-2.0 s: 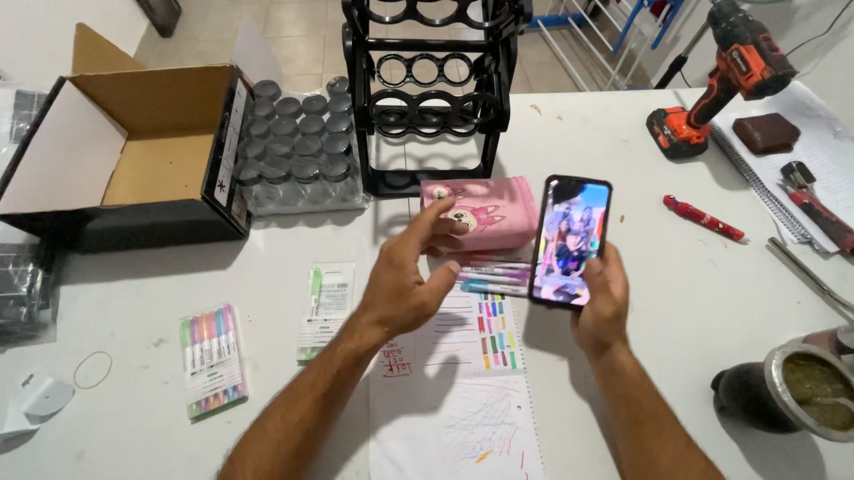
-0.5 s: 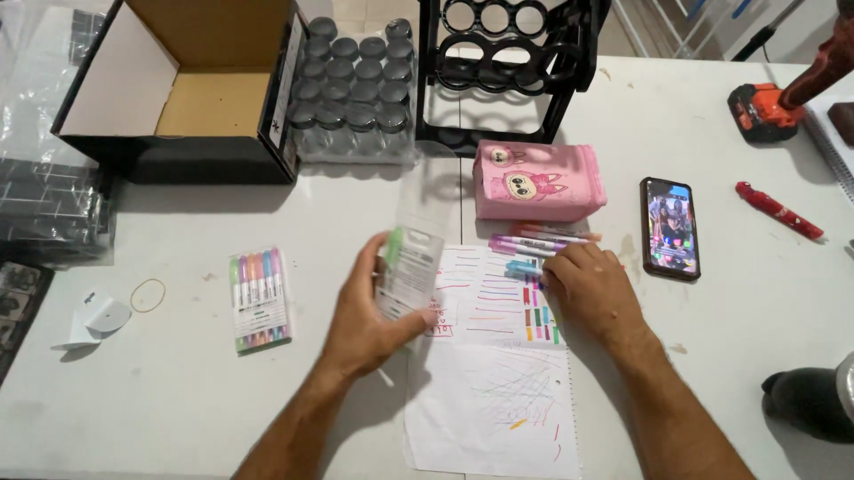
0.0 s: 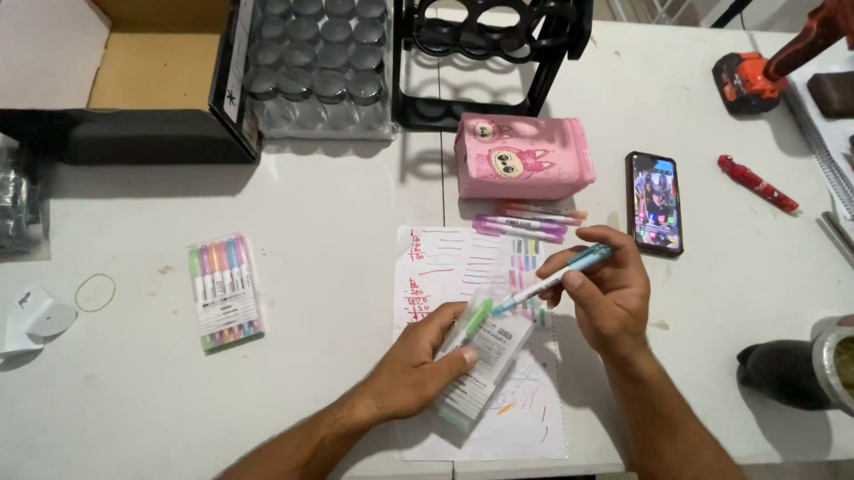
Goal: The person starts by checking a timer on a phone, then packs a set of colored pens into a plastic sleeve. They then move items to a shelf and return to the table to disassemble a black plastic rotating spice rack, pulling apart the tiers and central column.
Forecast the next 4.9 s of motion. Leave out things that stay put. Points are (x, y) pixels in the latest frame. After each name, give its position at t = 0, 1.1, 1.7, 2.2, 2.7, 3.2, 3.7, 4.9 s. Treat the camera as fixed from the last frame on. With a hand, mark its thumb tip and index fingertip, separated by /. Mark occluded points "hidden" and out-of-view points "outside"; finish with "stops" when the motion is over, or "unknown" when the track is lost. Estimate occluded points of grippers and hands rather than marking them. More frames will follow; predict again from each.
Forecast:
clear plastic pen sleeve: (478, 363) (475, 378) (472, 379) (470, 382) (467, 383) (460, 351) (463, 358) (465, 374)
blue pen: (552, 279) (471, 350) (469, 349) (471, 350) (466, 352) (447, 317) (456, 324) (459, 341)
magenta pen: (518, 232) (518, 232) (518, 232) (518, 232) (518, 232) (502, 242) (577, 260) (473, 333)
left hand: (473, 354)/(485, 314) (468, 360)/(493, 330) (468, 358)/(493, 331) (467, 345)/(499, 320) (465, 343)/(498, 320) (451, 322)/(464, 286) (463, 334)/(472, 297) (460, 359)/(470, 284)
right hand: (571, 275)/(582, 239) (505, 326)/(498, 317) (497, 325)/(490, 306) (496, 328)/(494, 317) (492, 326)/(494, 318) (523, 256)/(519, 241) (574, 270)/(629, 205) (492, 308)/(483, 290)

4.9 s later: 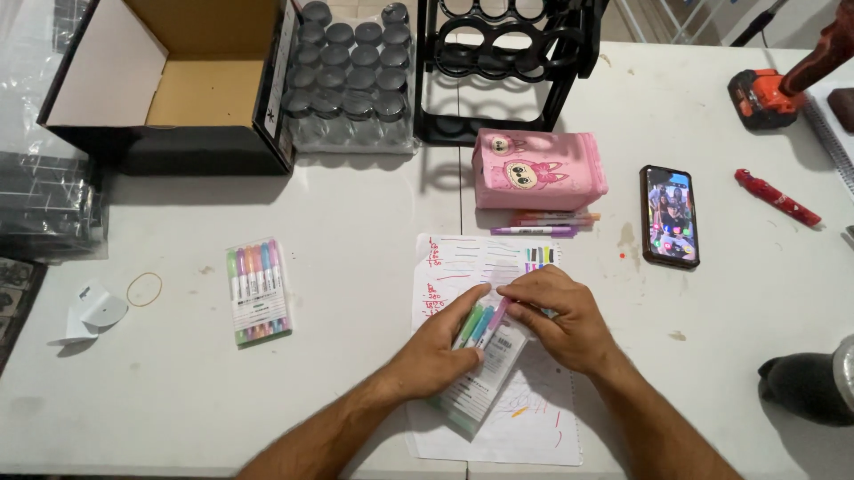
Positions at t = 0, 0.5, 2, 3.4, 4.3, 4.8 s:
clear plastic pen sleeve: (480, 368) (473, 374) (479, 355) (462, 330) (467, 339) (463, 329)
blue pen: (475, 336) (470, 339) (469, 330) (455, 304) (463, 315) (453, 301)
magenta pen: (490, 332) (479, 342) (478, 335) (464, 306) (473, 317) (462, 304)
purple pen: (534, 231) (534, 231) (506, 322) (474, 309) (483, 320) (472, 306)
pink pen: (551, 221) (551, 221) (551, 221) (582, 257) (491, 317) (481, 309)
scribbled sheet of paper: (494, 349) (494, 349) (494, 349) (494, 349) (488, 359) (476, 354)
left hand: (476, 355)/(487, 285) (475, 354)/(486, 282) (480, 349)/(485, 277) (471, 321)/(458, 257) (475, 330)/(471, 264) (464, 318)/(454, 255)
right hand: (508, 307)/(500, 289) (502, 328)/(485, 313) (529, 306)/(526, 284) (585, 248)/(614, 217) (503, 297)/(506, 277) (556, 242)/(558, 214)

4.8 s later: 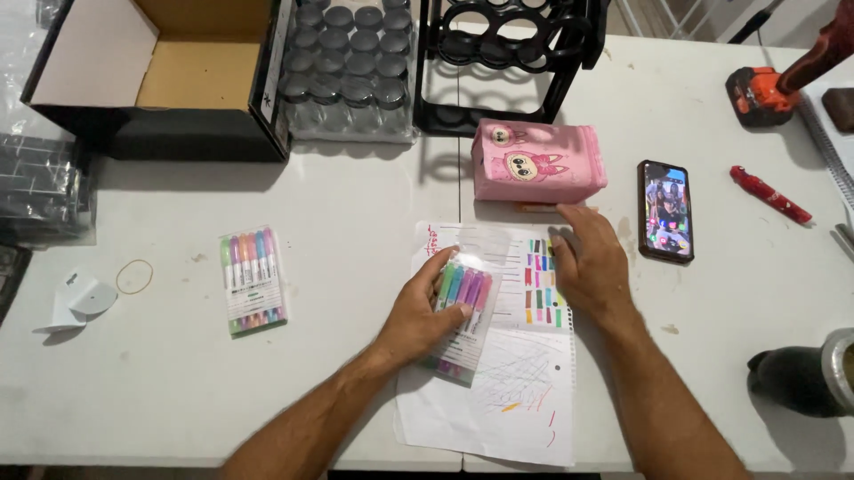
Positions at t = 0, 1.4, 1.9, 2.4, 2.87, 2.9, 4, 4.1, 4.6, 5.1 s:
clear plastic pen sleeve: (462, 321) (467, 323) (465, 320) (471, 333) (462, 316) (464, 313) (463, 296) (462, 295) (472, 296) (351, 219)
blue pen: (452, 293) (459, 296) (456, 294) (460, 307) (452, 291) (455, 288) (456, 276) (457, 274) (459, 280) (340, 205)
magenta pen: (462, 296) (469, 299) (466, 296) (469, 308) (462, 292) (464, 289) (465, 276) (465, 274) (468, 282) (349, 206)
purple pen: (471, 299) (477, 303) (474, 301) (479, 310) (470, 289) (472, 286) (473, 276) (473, 274) (477, 283) (357, 207)
pink pen: (480, 301) (485, 307) (482, 303) (487, 311) (479, 278) (481, 275) (481, 272) (481, 271) (487, 283) (364, 208)
orange pen: (551, 208) (495, 305) (488, 312) (495, 310) (488, 275) (489, 273) (490, 269) (489, 268) (496, 283) (372, 209)
left hand: (463, 311)/(454, 248) (470, 317)/(461, 251) (466, 314)/(457, 250) (473, 319)/(466, 277) (463, 309)/(449, 243) (463, 312)/(450, 244) (442, 300)/(450, 239) (442, 299)/(449, 238) (466, 304)/(459, 248) (365, 243)/(331, 188)
right hand: (556, 236)/(559, 207) (514, 284)/(508, 263) (504, 293)/(496, 278) (505, 296)/(493, 283) (482, 310)/(470, 304) (485, 307)/(471, 301) (475, 307)/(466, 302) (475, 304)/(466, 300) (473, 307)/(489, 283) (489, 320)/(487, 290)

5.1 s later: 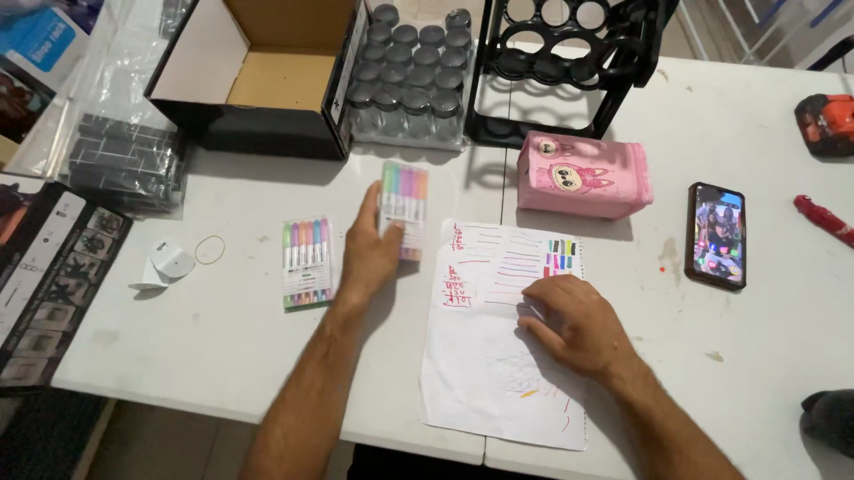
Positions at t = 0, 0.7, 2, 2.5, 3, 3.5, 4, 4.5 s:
clear plastic pen sleeve: (403, 211) (391, 204) (465, 266) (469, 234) (456, 180) (407, 97) outside hidden
pack of colored pens with hang tab: (307, 264) (315, 241) (465, 280) (479, 260) (478, 205) (452, 131) outside hidden
left hand: (414, 232)/(388, 183) (352, 234)/(298, 199) (461, 311)/(462, 249) (482, 250)/(463, 233) (465, 228)/(454, 159) (386, 74)/(396, 100) outside unknown
right hand: (522, 321)/(523, 292) (517, 344)/(514, 303) (505, 344)/(512, 290) unknown

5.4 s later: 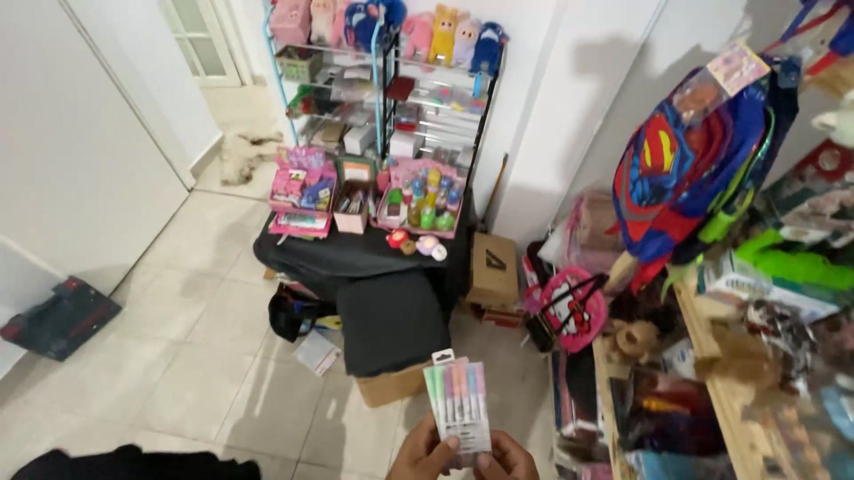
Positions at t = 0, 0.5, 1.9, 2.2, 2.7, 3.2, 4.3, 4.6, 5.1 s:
clear plastic pen sleeve: (438, 400) (439, 273) hidden hidden hidden hidden hidden hidden hidden
pack of colored pens with hang tab: (463, 407) (459, 273) hidden hidden hidden hidden hidden hidden hidden
left hand: (455, 434)/(459, 410) (459, 285)/(463, 284) (451, 229)/(439, 230) (432, 202)/(422, 201) (450, 380)/(453, 395) outside unknown
right hand: (481, 450)/(469, 441) (478, 294)/(469, 297) (479, 163)/(476, 168) (425, 206)/(418, 209) (477, 391)/(450, 443) unknown

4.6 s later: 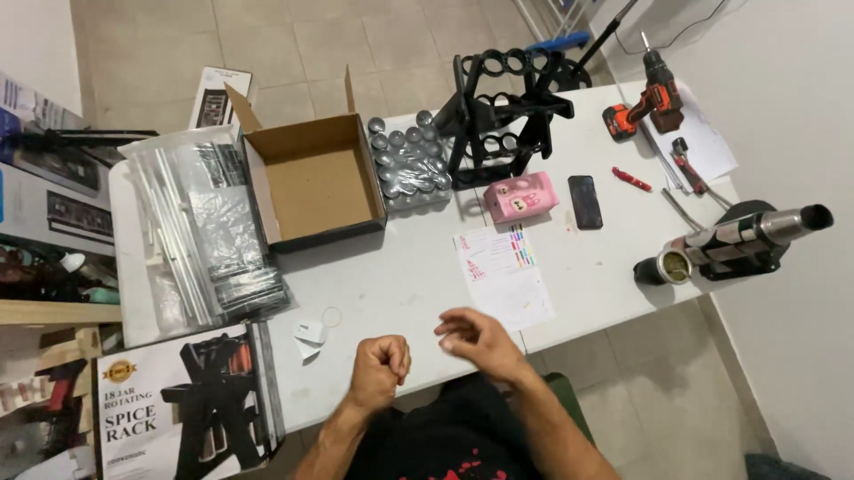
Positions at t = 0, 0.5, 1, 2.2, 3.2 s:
pink cartoon pencil case: (520, 197) (519, 193) (521, 230) outside outside
left hand: (398, 372)/(393, 372) (477, 319)/(484, 311) (468, 297)/(463, 292) outside outside
right hand: (445, 345)/(442, 318) (513, 199)/(496, 220) (525, 252)/(522, 261) outside outside

